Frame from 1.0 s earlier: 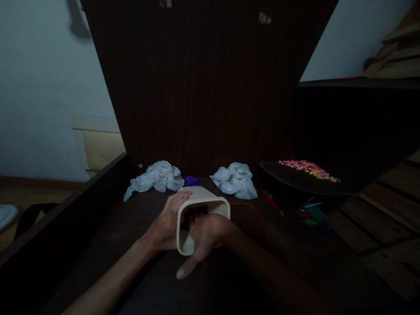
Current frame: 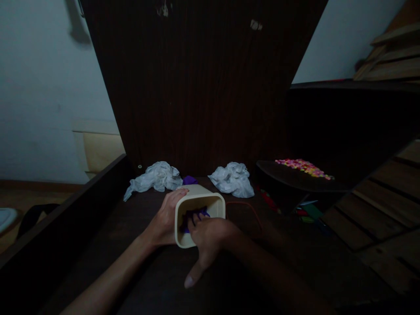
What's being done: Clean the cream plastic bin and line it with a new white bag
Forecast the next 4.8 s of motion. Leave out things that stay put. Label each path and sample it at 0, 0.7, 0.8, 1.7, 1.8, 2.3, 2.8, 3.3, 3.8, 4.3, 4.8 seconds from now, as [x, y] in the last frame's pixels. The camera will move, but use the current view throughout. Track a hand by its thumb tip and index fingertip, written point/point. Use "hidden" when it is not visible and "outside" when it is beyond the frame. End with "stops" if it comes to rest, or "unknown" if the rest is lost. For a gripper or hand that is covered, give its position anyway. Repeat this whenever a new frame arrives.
cream plastic bin: [199, 213] [199, 212] [200, 213] [197, 214] [197, 214] [197, 215] [200, 201] [199, 197] [192, 206] [190, 211] [194, 213]
purple cloth: [195, 218] [192, 237] [199, 233] [186, 224] [187, 229] [192, 230] [186, 216] [177, 209] [165, 210] [187, 228] hidden
left hand: [194, 231]/[188, 196] [192, 228]/[188, 195] [194, 232]/[188, 195] [189, 228]/[185, 192] [189, 227]/[185, 192] [191, 232]/[187, 193] [189, 219]/[185, 189] [192, 222]/[177, 190] [180, 213]/[170, 191] [186, 232]/[177, 190] [189, 239]/[183, 200]
right hand: [193, 294]/[185, 218] [191, 261]/[185, 235] [199, 260]/[190, 234] [189, 307]/[174, 223] [192, 313]/[178, 228] [196, 256]/[185, 231] [197, 239]/[182, 215] [183, 228]/[175, 205] [162, 234]/[163, 205] [172, 285]/[186, 234] [167, 282]/[169, 233]

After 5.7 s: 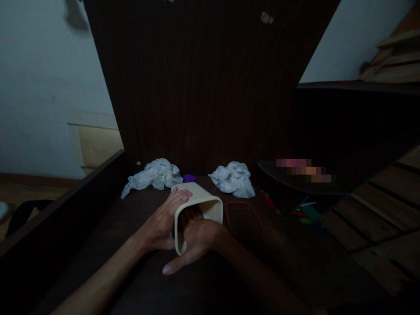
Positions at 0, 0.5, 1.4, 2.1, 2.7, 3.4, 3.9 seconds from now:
purple cloth: hidden [188, 234] hidden [196, 233] [195, 224] [196, 231] [197, 236]
right hand: [163, 279]/[170, 227] [182, 253]/[176, 234] unknown

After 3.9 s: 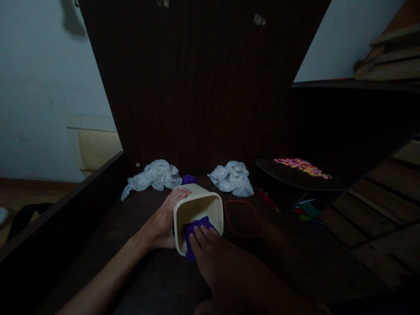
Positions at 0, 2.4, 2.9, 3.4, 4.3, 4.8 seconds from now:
cream plastic bin: [198, 216] [176, 184] [171, 174] [165, 174] [183, 183] [183, 183]
purple cloth: [196, 234] [188, 174] [185, 174] [181, 174] hidden hidden
white plastic bag: [154, 177] [154, 177] [153, 176] [150, 174] [179, 151] [175, 147]
left hand: [192, 242]/[187, 197] [185, 250]/[170, 186] [188, 233]/[177, 182] [188, 232]/[175, 180] [161, 225]/[163, 184] [162, 148]/[157, 146]
right hand: [195, 265]/[187, 234] [190, 192]/[189, 188] [170, 172]/[172, 172] [167, 163]/[167, 166] [203, 139]/[205, 144] [196, 153]/[202, 151]

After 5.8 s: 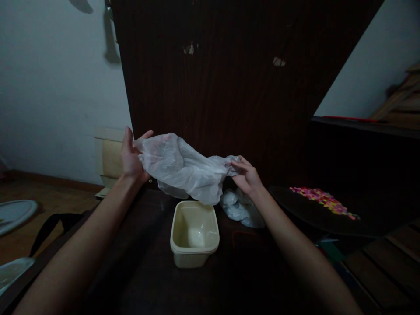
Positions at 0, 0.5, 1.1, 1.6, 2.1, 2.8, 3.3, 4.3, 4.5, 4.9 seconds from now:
white plastic bag: [186, 170] [194, 190] [188, 198] [209, 219] [190, 220] [194, 220] [196, 235] [194, 139] [198, 179] [194, 197]
left hand: [123, 129]/[152, 132] [156, 143]/[158, 125] [153, 132]/[167, 123] [165, 166]/[172, 168] unknown
right hand: [231, 163]/[236, 163] [255, 204]/[248, 198] [211, 200]/[214, 200] unknown

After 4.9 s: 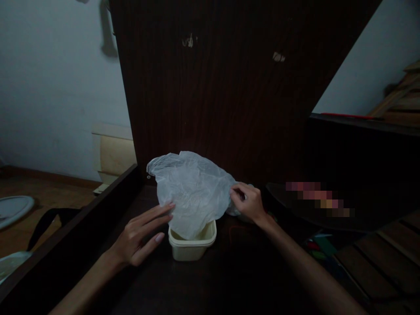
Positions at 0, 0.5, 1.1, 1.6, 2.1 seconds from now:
white plastic bag: [192, 191] [188, 209] [191, 199] [191, 208] [187, 235]
left hand: [157, 234]/[173, 219] [166, 234]/[178, 225] [171, 233]/[183, 218] [157, 213]/[160, 183] [176, 243]/[164, 253]
right hand: [229, 193]/[226, 194] [197, 189]/[197, 187] [207, 163]/[206, 164] [206, 240]/[204, 250] [205, 310]/[209, 293]

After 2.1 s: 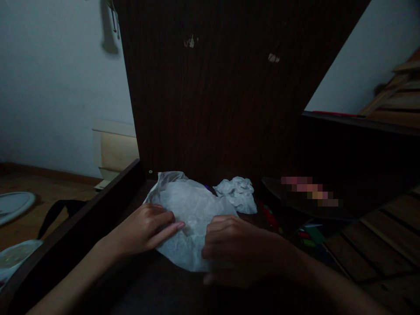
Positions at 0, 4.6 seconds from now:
white plastic bag: [189, 219] [193, 237]
left hand: [180, 225]/[169, 234] [191, 222]/[189, 223]
right hand: [205, 276]/[209, 264] [198, 217]/[196, 223]

